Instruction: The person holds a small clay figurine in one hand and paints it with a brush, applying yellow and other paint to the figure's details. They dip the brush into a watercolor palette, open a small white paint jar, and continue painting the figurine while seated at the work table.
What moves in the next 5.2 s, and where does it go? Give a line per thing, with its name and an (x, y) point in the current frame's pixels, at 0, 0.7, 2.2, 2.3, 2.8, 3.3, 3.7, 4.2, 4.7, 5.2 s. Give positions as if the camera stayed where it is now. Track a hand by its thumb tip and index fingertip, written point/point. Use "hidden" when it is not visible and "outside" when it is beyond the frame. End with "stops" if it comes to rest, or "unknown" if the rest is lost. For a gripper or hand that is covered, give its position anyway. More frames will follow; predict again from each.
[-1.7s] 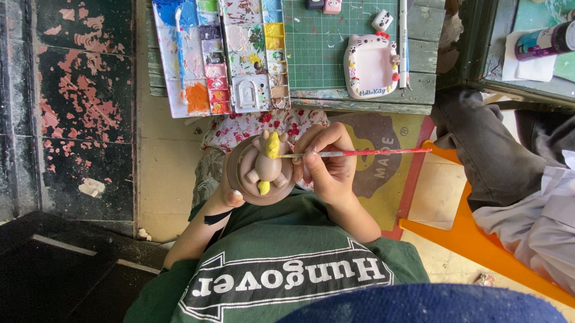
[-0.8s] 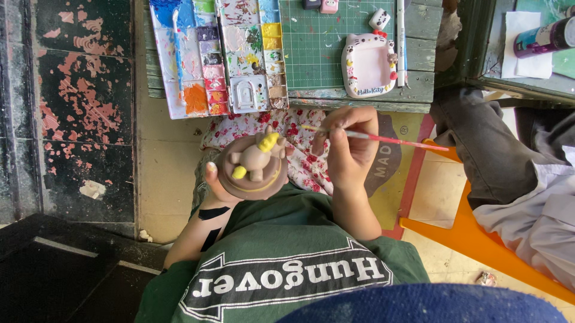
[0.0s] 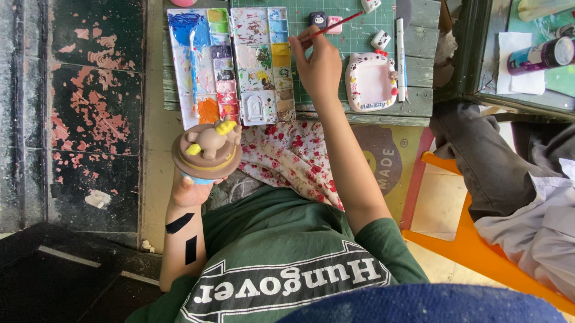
clay pony figurine on round base: (207, 151) (231, 151) (259, 171) stops
red-handled paintbrush: (329, 28) (354, 79) (372, 151) stops
left hand: (189, 176)/(208, 121) (220, 176)/(240, 123) (251, 203)/(264, 143) stops
right hand: (285, 24)/(297, 30) (319, 72)/(318, 70) (313, 154)/(327, 150) (314, 153)/(328, 149) (314, 155)/(328, 152) (312, 155)/(326, 151) stops

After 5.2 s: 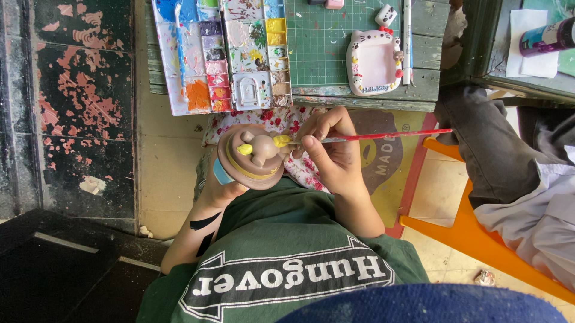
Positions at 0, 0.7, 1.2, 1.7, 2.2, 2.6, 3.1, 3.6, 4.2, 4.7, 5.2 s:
red-handled paintbrush: (367, 137) (372, 137) (374, 137) (374, 136) (374, 135) (373, 132) (390, 140) (356, 155) (366, 189) (361, 189) (361, 188)
left hand: (243, 188)/(258, 131) (237, 192)/(258, 130) (233, 194)/(258, 131) (234, 194)/(258, 130) (233, 193)/(255, 131) (233, 194)/(256, 131) (281, 183)/(244, 143) (275, 159)/(229, 142) (254, 163)/(252, 158) (252, 158)/(250, 157) (253, 157)/(251, 158)
right hand: (305, 138)/(321, 134) (311, 140)/(325, 138) (313, 140)/(326, 138) (313, 138)/(325, 136) (313, 138)/(327, 136) (314, 133)/(327, 132) (355, 125)/(362, 121) (322, 156)/(327, 151) (326, 179)/(331, 170) (314, 178)/(321, 172) (311, 175)/(319, 170)

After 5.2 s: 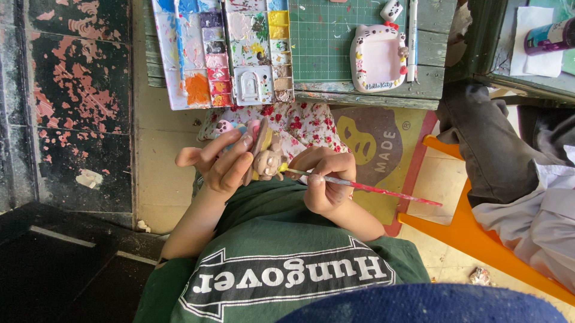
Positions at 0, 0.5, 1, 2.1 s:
clay pony figurine on round base: (257, 153) (257, 150) (279, 166) (255, 155)
red-handled paintbrush: (363, 187) (383, 199) (385, 145) (369, 162)
left hand: (253, 154)/(251, 155) (264, 154)/(247, 143) (283, 188)/(292, 132) (214, 165)/(269, 126)
right hand: (312, 173)/(320, 168) (341, 179)/(348, 175) (339, 129)/(346, 123) (313, 158)/(316, 152)

